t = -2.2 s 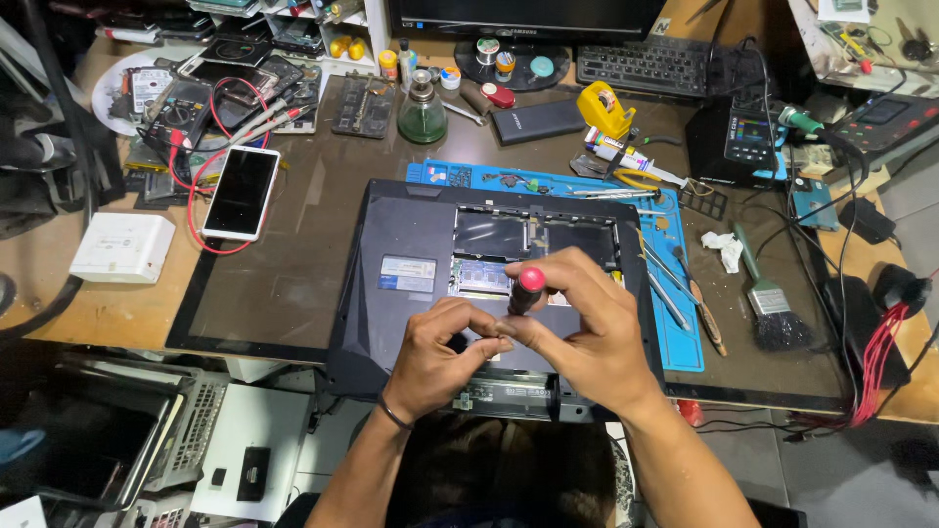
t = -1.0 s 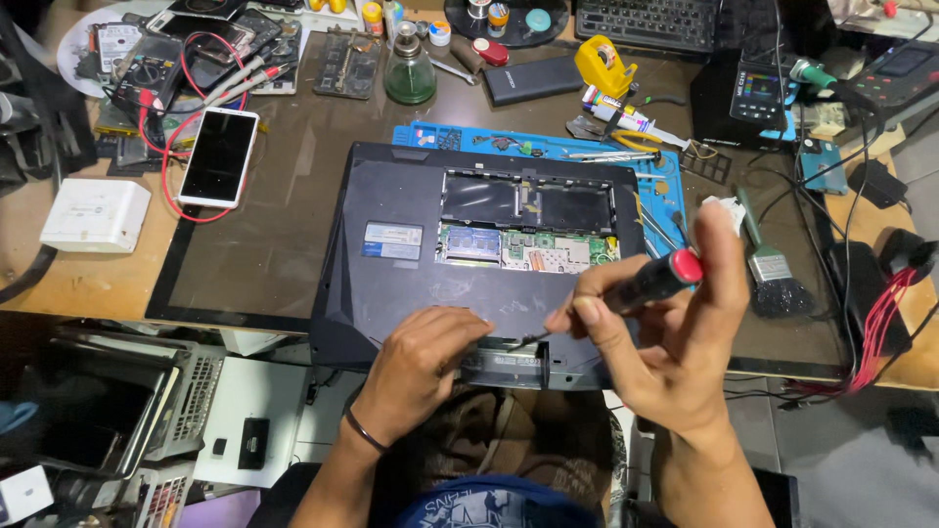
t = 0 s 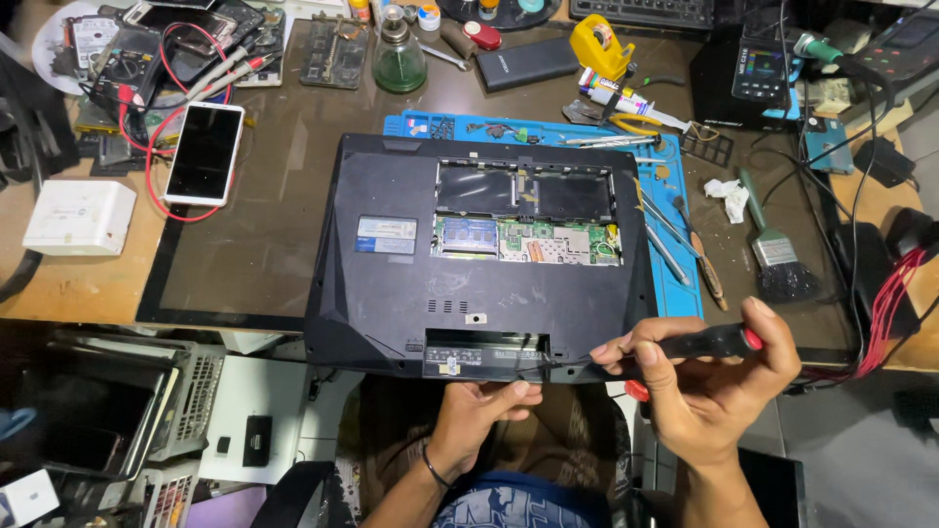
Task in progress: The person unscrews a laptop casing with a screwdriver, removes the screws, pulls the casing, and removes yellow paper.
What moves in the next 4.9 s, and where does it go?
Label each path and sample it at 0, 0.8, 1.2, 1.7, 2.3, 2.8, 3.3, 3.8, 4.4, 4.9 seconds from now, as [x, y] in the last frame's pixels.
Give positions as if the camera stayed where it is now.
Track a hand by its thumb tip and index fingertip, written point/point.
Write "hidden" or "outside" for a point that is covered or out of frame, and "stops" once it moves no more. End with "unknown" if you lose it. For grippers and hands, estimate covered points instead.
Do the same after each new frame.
black and red screwdriver: [672, 349] [613, 384] [605, 384] [614, 375] [598, 367] [574, 347] [565, 330] [574, 320] [596, 339] [606, 336]
left hand: [526, 384]/[533, 383] [510, 366]/[529, 395] [511, 362]/[530, 395] [509, 363]/[529, 398] [509, 371]/[526, 403] [508, 425]/[520, 438] [543, 365]/[547, 356] [546, 380]/[528, 329] [430, 329]/[433, 320] [457, 351]/[456, 341]
right hand: [644, 345]/[732, 315] [564, 392]/[589, 352] [561, 385]/[587, 371] [605, 392]/[607, 364] [583, 376]/[575, 349] [575, 365]/[583, 341] [581, 391]/[630, 256] [547, 349]/[547, 327] [545, 365]/[555, 328] [570, 360]/[573, 348]

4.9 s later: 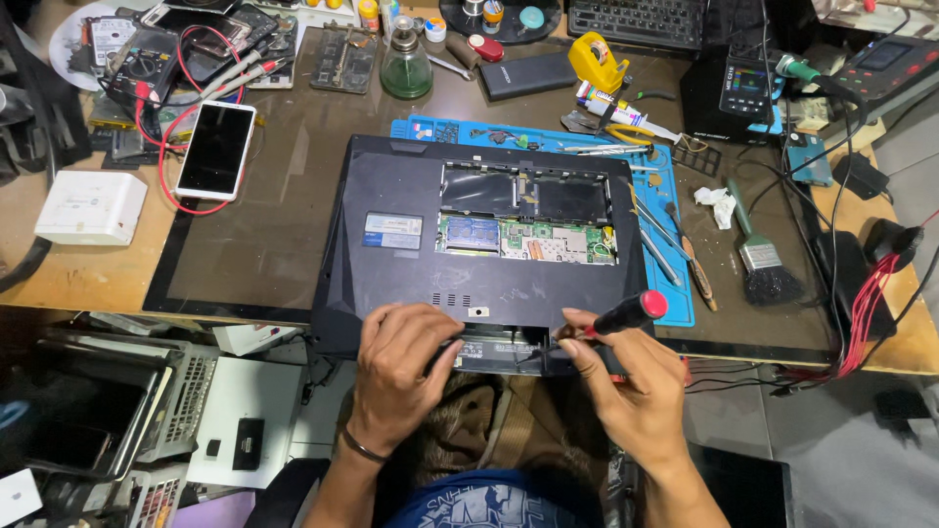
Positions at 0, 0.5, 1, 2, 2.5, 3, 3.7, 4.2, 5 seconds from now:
black and red screwdriver: [605, 323] [679, 309] [677, 311] [702, 316] [691, 322] [751, 341] [655, 355] [661, 337] [656, 325]
left hand: [461, 339]/[461, 329] [508, 375]/[502, 362] [498, 370]/[496, 366] [511, 338]/[513, 343] [531, 352]/[534, 326] [521, 341]/[528, 327] [595, 371]/[601, 361] [606, 371]/[587, 362] [612, 373]/[589, 351]
right hand: [570, 345]/[574, 334] [619, 331]/[624, 312] [620, 329]/[625, 318] [640, 337]/[638, 322] [629, 341]/[632, 322] [685, 353]/[699, 351] [614, 371]/[660, 316] [630, 351]/[665, 285] [624, 325]/[683, 289]

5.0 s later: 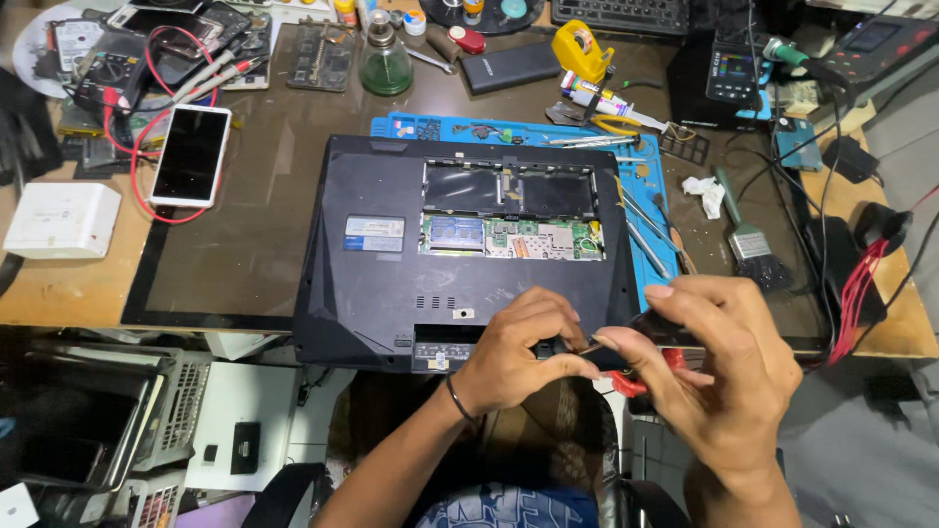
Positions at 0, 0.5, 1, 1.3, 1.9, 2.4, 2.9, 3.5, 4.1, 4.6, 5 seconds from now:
black and red screwdriver: [638, 330] [671, 344] [668, 340] [670, 369] [644, 366] [650, 343] [632, 369] [624, 360] [648, 367] [655, 354] [634, 343]
left hand: [600, 375]/[576, 352] [541, 414]/[538, 436] [526, 370]/[557, 394] stops
right hand: [607, 329]/[664, 293] [632, 344]/[664, 328] [650, 334]/[666, 319] [645, 363]/[662, 344] [643, 387]/[650, 361] [617, 370]/[677, 330] [633, 399]/[638, 392] [623, 373]/[608, 362] [645, 359]/[643, 355] [619, 410]/[658, 330] [616, 363]/[622, 329]

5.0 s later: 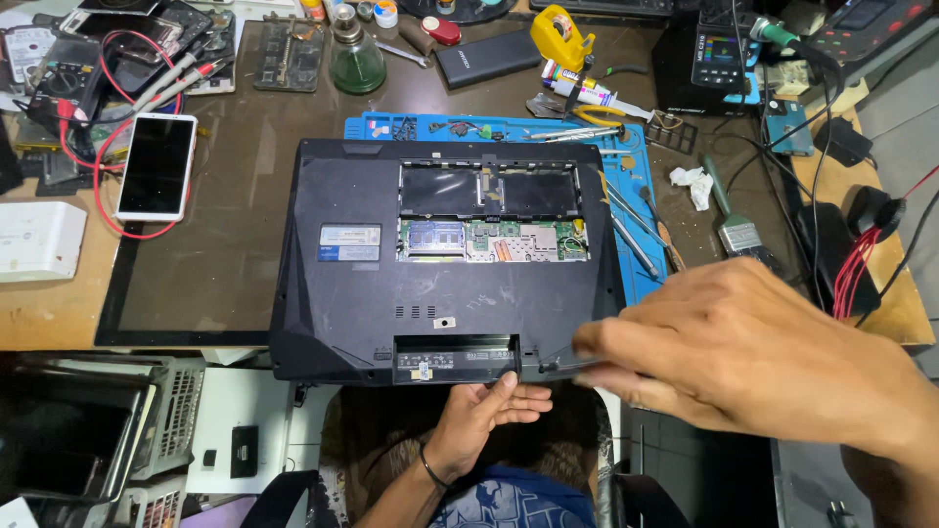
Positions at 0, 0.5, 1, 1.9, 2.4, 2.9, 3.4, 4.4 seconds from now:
black and red screwdriver: [609, 362] [658, 343] [545, 351] [520, 354] [506, 363] [417, 401] [419, 374] [379, 391]
left hand: [514, 373]/[542, 398] [477, 382]/[497, 390] [408, 385]/[428, 390] [414, 385]/[433, 384] [413, 386]/[434, 385] [413, 384]/[434, 389] [414, 396]/[429, 393] [434, 396]/[396, 373]
right hand: [590, 385]/[596, 347] [683, 338]/[678, 307] [568, 324]/[585, 315] [536, 324]/[550, 315] [514, 342]/[528, 323] [400, 430]/[442, 397] [398, 436]/[455, 362] [359, 403]/[395, 363]

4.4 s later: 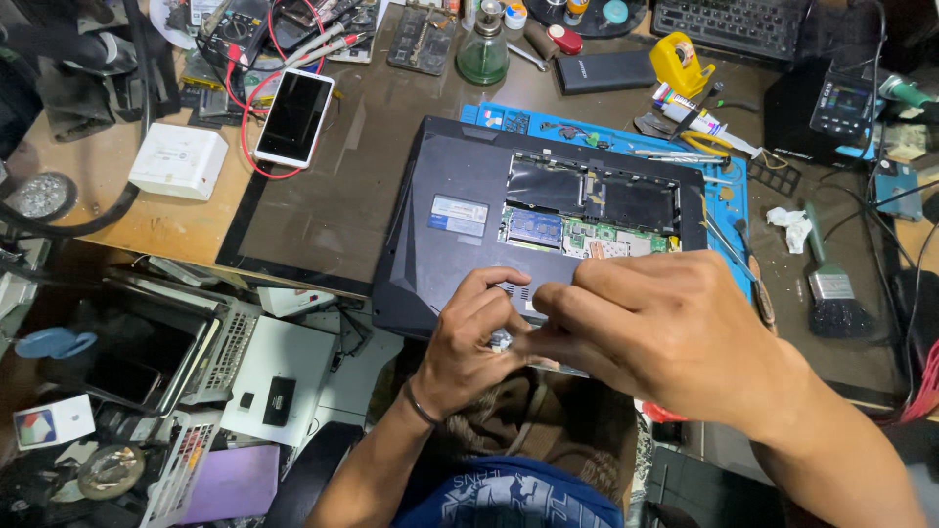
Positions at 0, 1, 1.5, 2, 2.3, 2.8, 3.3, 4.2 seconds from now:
black and red screwdriver: [543, 334] [580, 326] [598, 330] [682, 321] [664, 329] [610, 309] [506, 323] [460, 352]
left hand: [555, 361]/[514, 336] [494, 353]/[487, 336] [498, 360]/[495, 336] [499, 352]/[494, 349] [511, 340]/[518, 330] [467, 339]/[477, 314] [468, 343]/[475, 340] [392, 330]/[373, 314]
right hand: [525, 341]/[560, 314] [565, 318]/[556, 285] [597, 313]/[596, 306] [698, 293]/[717, 291] [684, 305]/[700, 297] [618, 282]/[650, 274] [470, 312]/[471, 291] [478, 363]/[459, 357]

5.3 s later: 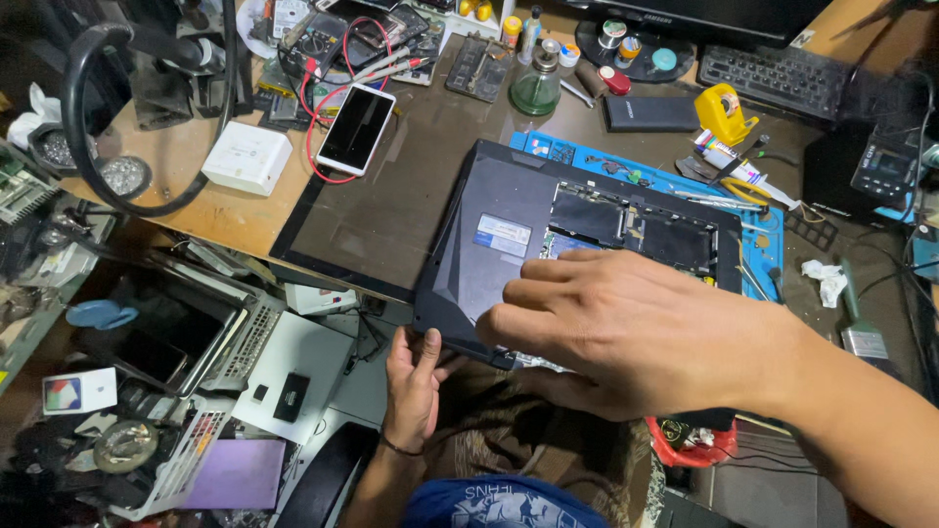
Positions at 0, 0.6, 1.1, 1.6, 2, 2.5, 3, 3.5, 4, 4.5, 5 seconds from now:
black and red screwdriver: hidden [509, 324] [466, 260] [443, 258] [405, 274] [392, 275] [393, 274] [406, 246] [408, 249] [464, 192] [468, 180]
left hand: [434, 332]/[433, 325] [438, 336]/[419, 310] [439, 340]/[413, 307] [438, 339]/[418, 306] [438, 337]/[415, 306] [438, 336]/[417, 305] [438, 335]/[419, 301] [435, 334]/[422, 300] [436, 336]/[422, 303] [434, 325]/[417, 294] [434, 304]/[423, 274]
right hand: [526, 369]/[543, 349] [512, 314]/[511, 304] [447, 247]/[441, 235] [418, 252]/[413, 230] [370, 288]/[431, 246] [395, 282]/[395, 268] [377, 265]/[387, 239] [387, 266]/[394, 210] [396, 234]/[399, 234] [444, 172]/[434, 159] [447, 157]/[435, 137]

